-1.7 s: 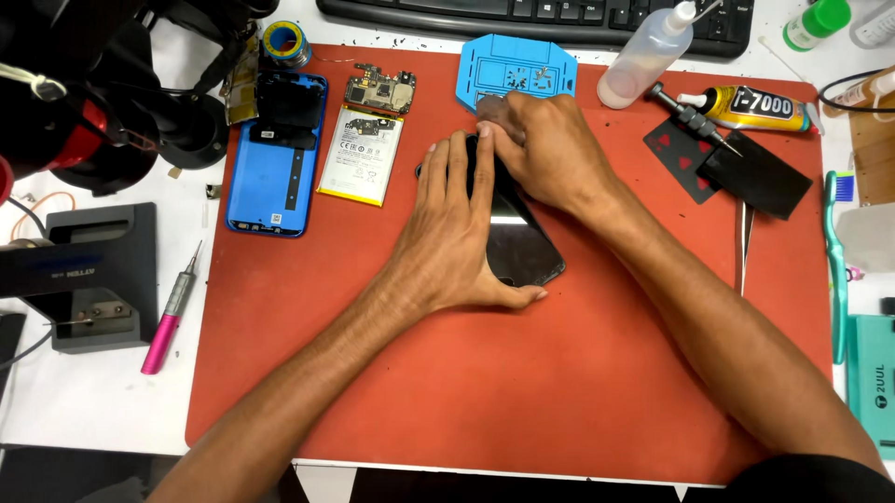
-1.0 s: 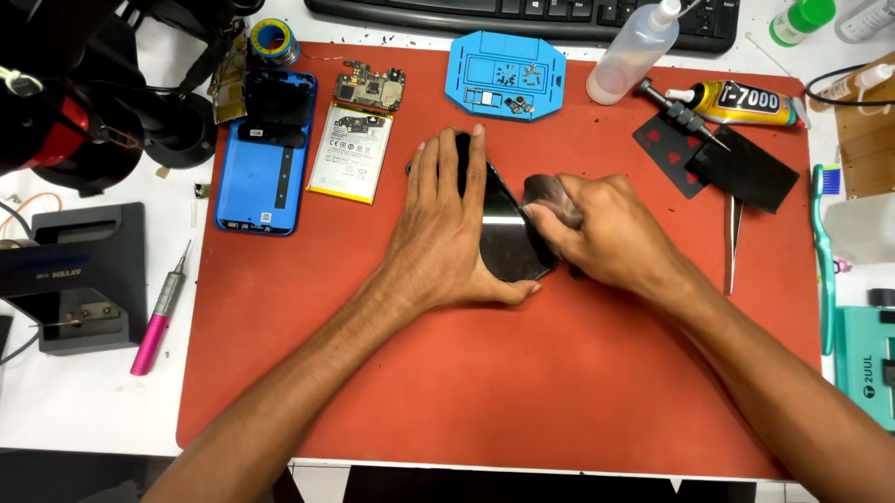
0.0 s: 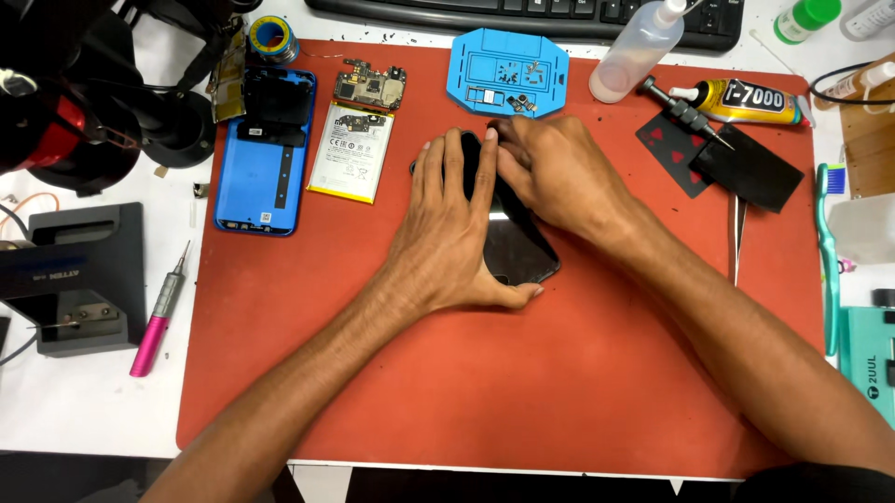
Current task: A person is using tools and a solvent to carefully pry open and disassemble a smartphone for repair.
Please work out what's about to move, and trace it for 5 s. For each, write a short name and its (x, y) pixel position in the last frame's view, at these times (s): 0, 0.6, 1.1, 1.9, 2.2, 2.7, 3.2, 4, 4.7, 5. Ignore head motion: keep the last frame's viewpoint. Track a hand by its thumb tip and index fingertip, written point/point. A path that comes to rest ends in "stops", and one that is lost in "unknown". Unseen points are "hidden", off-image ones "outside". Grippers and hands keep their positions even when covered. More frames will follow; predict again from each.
black smartphone screen assembly: (492, 214) (492, 213) (492, 211) (493, 213) (494, 212) (490, 219) (486, 228) (482, 255) (479, 256) (486, 259)
flat silver metal pry tool: (515, 145) (556, 218) (517, 144) (574, 237) (588, 260) (589, 259) (598, 268) (593, 243) (585, 241) (587, 236)
left hand: (537, 289)/(491, 134) (537, 288)/(492, 133) (539, 285)/(490, 130) (537, 290)/(503, 151) (537, 289)/(507, 159) (514, 334)/(542, 205) (528, 334)/(512, 218) (589, 317)/(500, 243) (537, 298)/(502, 227) (542, 295)/(507, 222)
right hand: (495, 144)/(520, 164) (541, 217)/(577, 232) (500, 152)/(517, 164) (551, 227)/(577, 252) (565, 242)/(581, 272) (561, 243)/(589, 264) (566, 252)/(590, 279) (574, 213)/(571, 242) (571, 208)/(590, 241) (574, 206)/(580, 228)

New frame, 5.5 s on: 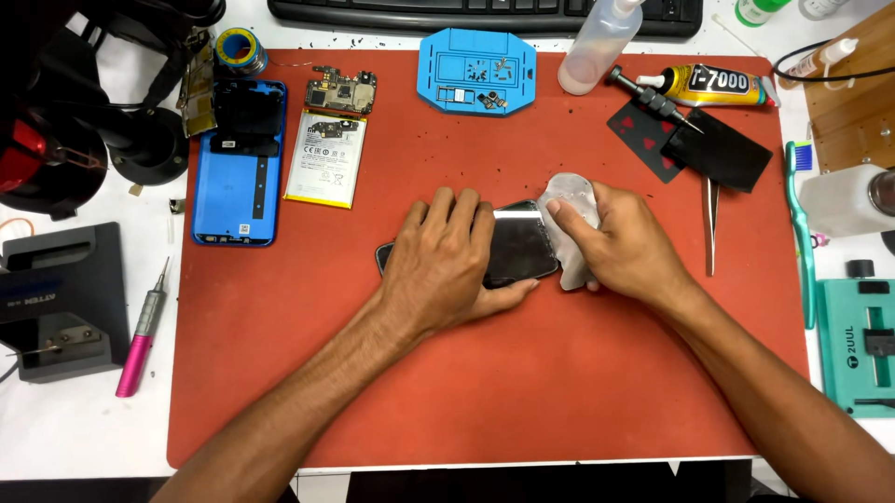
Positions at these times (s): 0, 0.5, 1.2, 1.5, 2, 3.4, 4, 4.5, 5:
black smartphone screen assembly: (468, 257) (473, 255) (474, 245) (473, 244) (474, 235) (490, 257) (487, 254) (473, 226) (455, 216)
flat silver metal pry tool: (571, 229) (581, 229) (586, 225) (587, 228) (589, 223) (564, 207) (553, 230) (542, 210) (508, 182)
left hand: (529, 284)/(484, 215) (535, 284)/(491, 211) (535, 275)/(496, 198) (536, 271)/(493, 197) (539, 251)/(483, 185) (482, 200)/(458, 153) (468, 192)/(452, 153) (459, 168)/(435, 125) (490, 310)/(437, 135)
right hand: (554, 205)/(566, 235) (563, 209)/(573, 236) (565, 201)/(568, 222) (569, 207)/(571, 230) (575, 199)/(574, 223) (552, 181)/(550, 207) (536, 210)/(539, 231) (523, 194)/(525, 215) (488, 163)/(504, 182)

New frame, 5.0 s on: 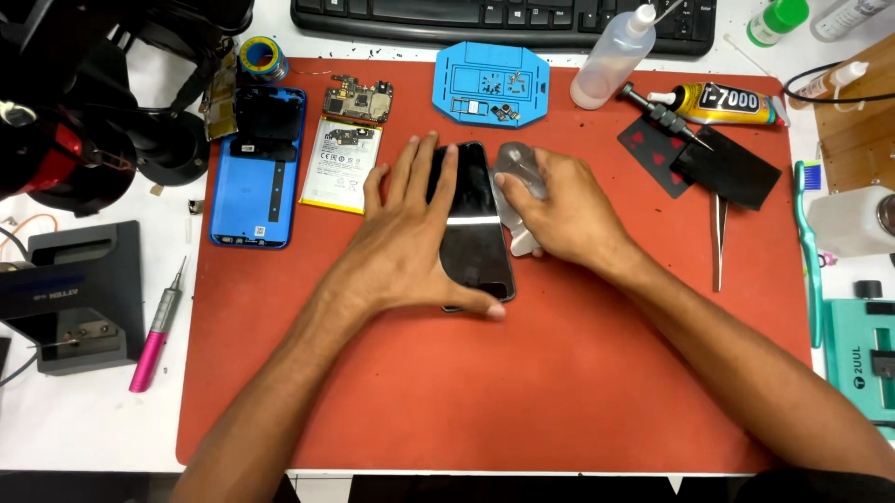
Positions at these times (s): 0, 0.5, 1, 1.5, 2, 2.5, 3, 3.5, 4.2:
black smartphone screen assembly: (467, 226) (468, 225) (468, 227) (469, 226) (469, 227) (468, 227) (468, 227) (471, 228) (495, 206)
flat silver metal pry tool: (520, 194) (513, 182) (520, 209) (528, 239) (533, 259) (537, 282) (544, 307) (583, 243) (573, 229)
left hand: (499, 320)/(452, 148) (497, 320)/(465, 154) (501, 320)/(463, 158) (503, 320)/(462, 159) (502, 321)/(462, 159) (503, 320)/(462, 158) (504, 320)/(462, 156) (505, 323)/(463, 159) (527, 318)/(477, 124)
right hand: (502, 176)/(516, 195) (496, 160)/(508, 177) (502, 193)/(512, 203) (511, 225)/(524, 237) (518, 250)/(545, 268) (523, 271)/(536, 286) (530, 294)/(548, 319) (567, 229)/(608, 255) (542, 255)/(521, 248)

